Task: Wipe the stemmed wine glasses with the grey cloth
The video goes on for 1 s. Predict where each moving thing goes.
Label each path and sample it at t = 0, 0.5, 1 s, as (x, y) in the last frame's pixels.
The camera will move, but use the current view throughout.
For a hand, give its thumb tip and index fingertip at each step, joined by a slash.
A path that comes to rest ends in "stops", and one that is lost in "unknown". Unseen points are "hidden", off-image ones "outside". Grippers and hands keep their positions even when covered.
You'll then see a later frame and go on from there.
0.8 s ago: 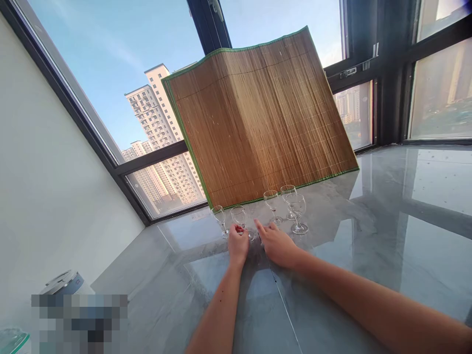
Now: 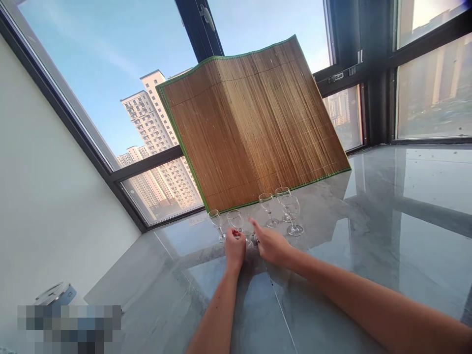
grey cloth: (254, 239) (256, 227) (264, 215)
clear stemmed wine glass: (237, 225) (244, 232) (244, 232)
right hand: (263, 243)/(249, 221) (259, 229)/(248, 210) (267, 217)/(261, 201)

